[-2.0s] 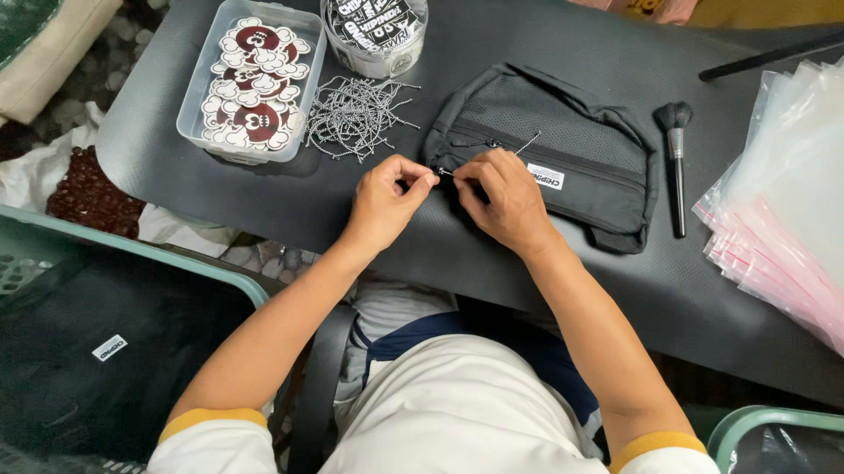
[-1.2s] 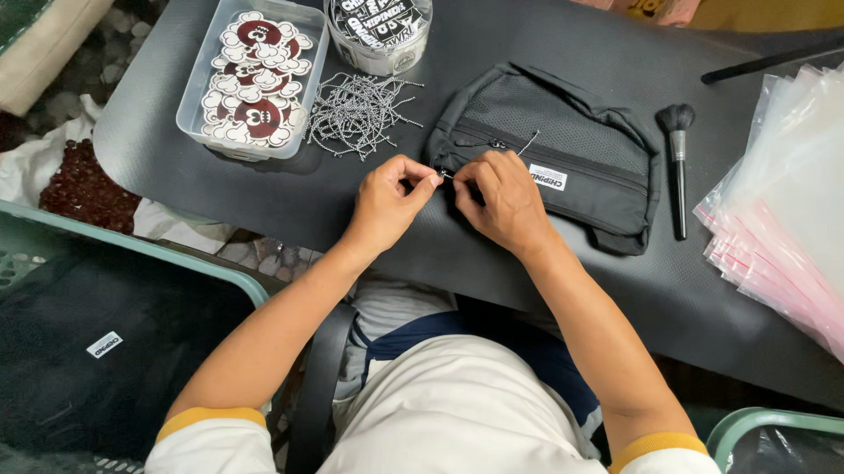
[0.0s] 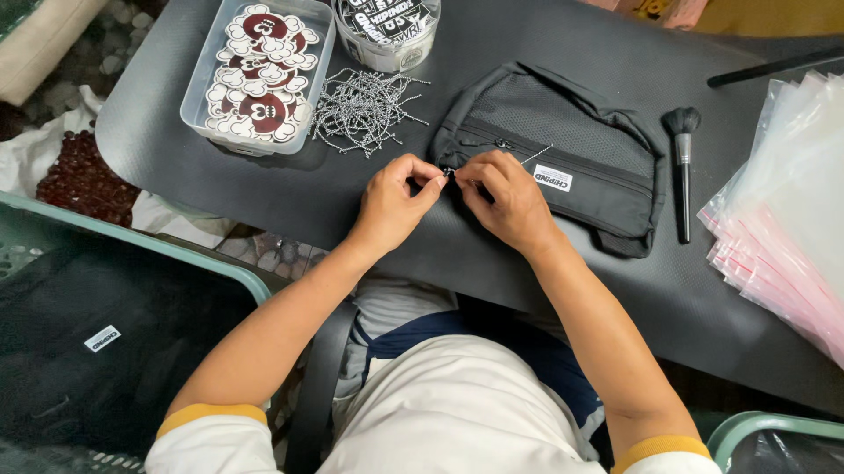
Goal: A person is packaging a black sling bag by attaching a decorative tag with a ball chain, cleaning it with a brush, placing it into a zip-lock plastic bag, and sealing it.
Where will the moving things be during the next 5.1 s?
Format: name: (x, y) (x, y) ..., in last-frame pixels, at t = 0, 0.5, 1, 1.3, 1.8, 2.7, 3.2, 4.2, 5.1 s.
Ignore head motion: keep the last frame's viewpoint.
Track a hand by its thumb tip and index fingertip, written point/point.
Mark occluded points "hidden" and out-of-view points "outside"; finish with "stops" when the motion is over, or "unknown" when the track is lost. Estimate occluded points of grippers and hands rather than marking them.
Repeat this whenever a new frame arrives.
silver ball chain: (531, 158) (530, 159) (530, 158) (531, 159) (532, 160) (532, 162) (531, 162) (449, 174) (452, 171)
left hand: (441, 182)/(439, 175) (441, 183)/(439, 176) (440, 183)/(439, 177) (441, 184)/(439, 178) (442, 186)/(439, 179) (434, 183)/(436, 179) (437, 184)/(433, 178) (422, 146)/(421, 141) (452, 130)/(443, 106)
right hand: (459, 179)/(457, 173) (459, 178)/(457, 174) (457, 183)/(458, 182) (457, 182)/(458, 180) (455, 183)/(456, 180) (453, 184)/(454, 173) (449, 186)/(448, 160) (474, 181)/(473, 168) (492, 145)/(491, 128)

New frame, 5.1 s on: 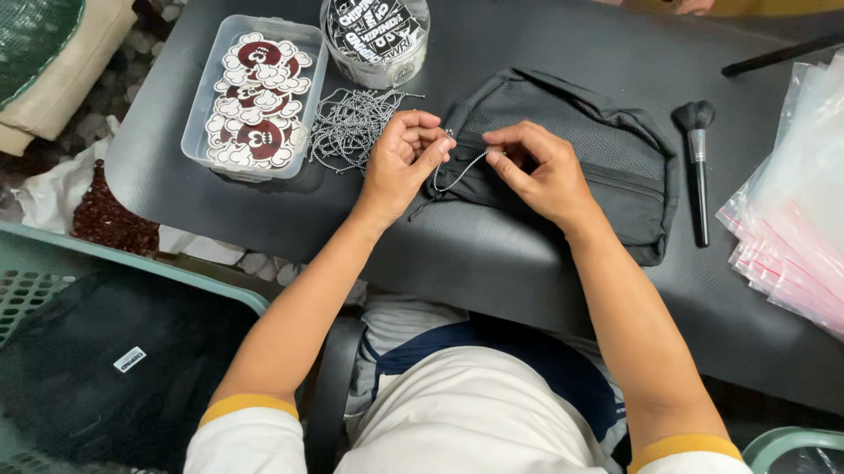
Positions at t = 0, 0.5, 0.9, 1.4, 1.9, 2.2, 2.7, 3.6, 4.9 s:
maroon and white skull tag: (259, 55) (259, 55) (259, 55) (259, 55) (259, 55) (263, 56) (244, 44) (453, 122) (441, 135)
left hand: (446, 145)/(436, 121) (454, 150)/(445, 127) (458, 154)/(448, 129) (457, 156)/(449, 134) (283, 71)/(266, 63) (270, 68)/(227, 58) (226, 50)/(215, 50) (435, 144)/(433, 133) (431, 161)/(426, 151)
right hand: (488, 157)/(486, 141) (488, 156)/(483, 138) (475, 153)/(473, 134) (464, 146)/(463, 147) (465, 153)/(468, 158) (464, 158)/(467, 161) (462, 159)/(464, 162) (461, 166)/(463, 158) (451, 173)/(481, 162)

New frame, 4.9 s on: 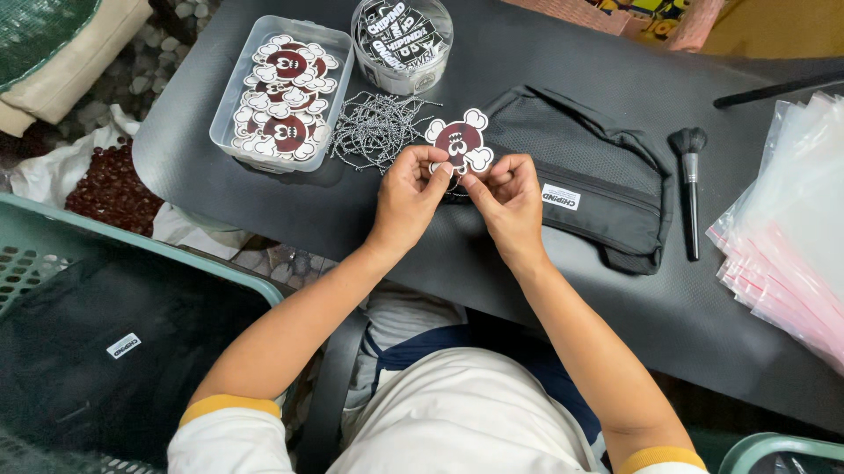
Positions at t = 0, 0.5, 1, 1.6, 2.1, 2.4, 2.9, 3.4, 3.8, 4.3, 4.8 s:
silver ball chain: (456, 194) (464, 194) (464, 196) (470, 195) (475, 197) (470, 195) (474, 198) (484, 189) (496, 165) (496, 161) (503, 158)
maroon and white skull tag: (459, 142) (460, 140) (459, 142) (472, 142) (478, 143) (471, 150) (482, 166) (466, 176) (463, 162) (459, 162) (465, 170)
left hand: (447, 166)/(443, 156) (452, 169)/(451, 152) (468, 176)/(465, 173) (477, 171)/(473, 169) (481, 166)/(469, 170) (474, 153)/(468, 158) (488, 144)/(492, 130) (487, 142)/(487, 112) (497, 152)/(493, 123) (489, 142)/(490, 121) (493, 172)/(491, 165)
right hand: (466, 178)/(495, 169) (474, 166)/(497, 168) (479, 167)/(499, 173) (487, 166)/(505, 172) (489, 167)/(506, 174) (483, 203)/(486, 188) (490, 200)/(485, 196) (503, 178)/(500, 177) (497, 176)/(507, 159) (499, 159)/(502, 157) (528, 156)/(524, 149)

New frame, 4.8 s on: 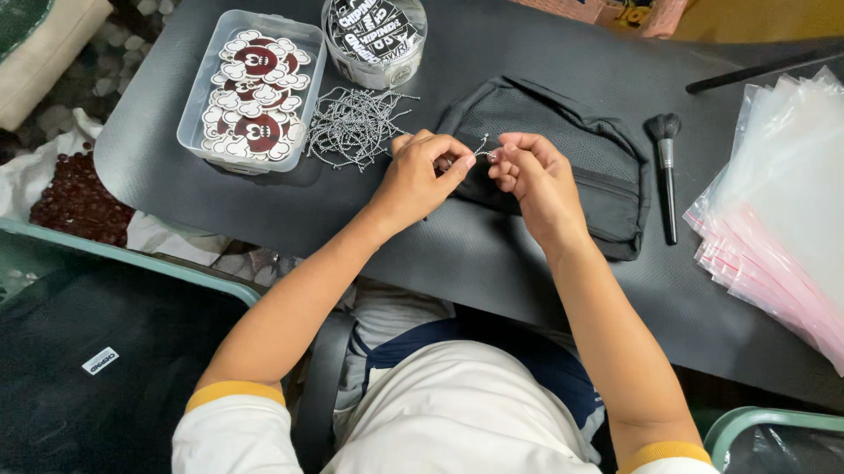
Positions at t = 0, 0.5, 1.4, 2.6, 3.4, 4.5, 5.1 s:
silver ball chain: (481, 150) (479, 151) (469, 171) (467, 178) (477, 168) (460, 173) (452, 169)
maroon and white skull tag: (443, 163) (443, 165) (433, 168) (453, 169) (462, 164) (459, 159) (455, 159)
left hand: (472, 164)/(470, 158) (471, 166)/(470, 162) (430, 147)/(411, 141) (466, 180)/(470, 157) (471, 171)/(470, 169) (458, 173)/(452, 171) (459, 180)/(451, 175)
right hand: (507, 147)/(503, 140) (488, 153)/(489, 146) (487, 167)/(488, 162) (478, 167)/(476, 162) (491, 170)/(491, 165) (467, 177)/(460, 166) (461, 179)/(452, 171)

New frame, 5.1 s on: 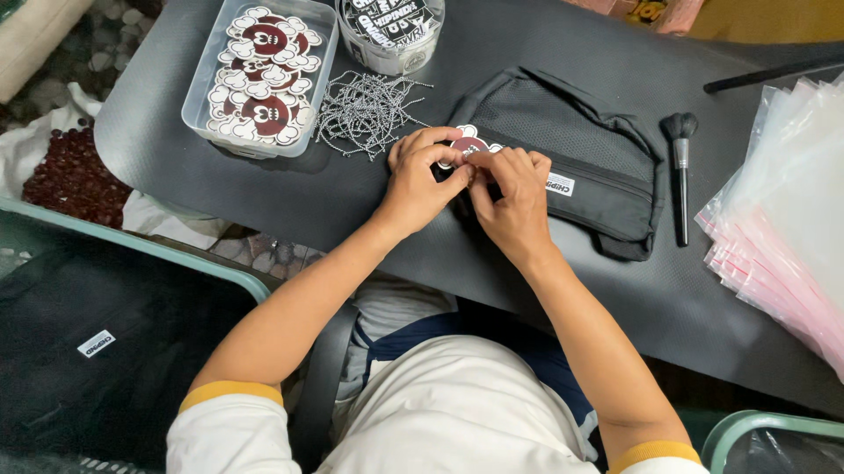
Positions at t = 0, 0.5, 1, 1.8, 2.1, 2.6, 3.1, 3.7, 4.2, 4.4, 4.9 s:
right hand: (474, 171)/(466, 162) (476, 174)/(475, 155) (473, 175)/(478, 155) (478, 171)/(481, 152) (478, 169)/(483, 153) (485, 175)/(492, 175) (475, 168)/(478, 163) (470, 168)/(472, 160) (474, 160)/(475, 153) (475, 159)/(481, 150) (473, 159)/(494, 159)

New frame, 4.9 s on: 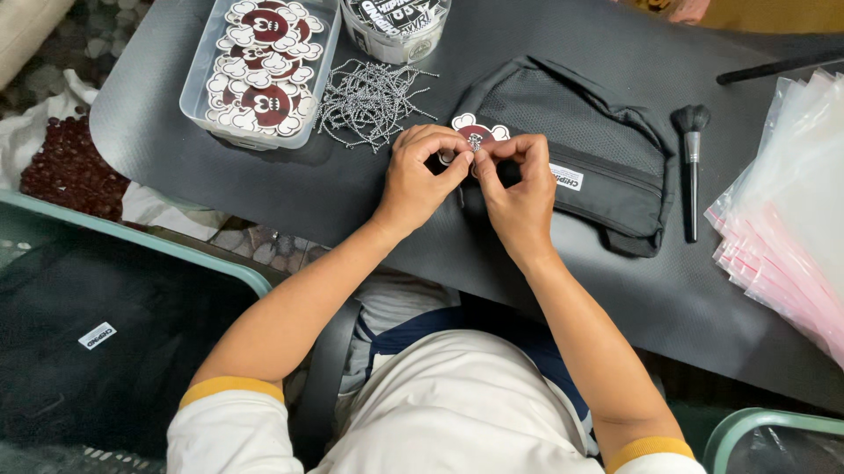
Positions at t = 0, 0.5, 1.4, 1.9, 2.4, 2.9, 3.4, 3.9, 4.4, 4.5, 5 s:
right hand: (480, 151)/(501, 152) (474, 153)/(480, 153) (476, 152)/(481, 151) (476, 154)/(482, 153) (481, 160)/(487, 158) (484, 163)/(488, 160) (487, 162)/(491, 160) (491, 159)/(494, 158) (494, 155)/(494, 157) (495, 155)/(496, 156) (463, 174)/(479, 170)

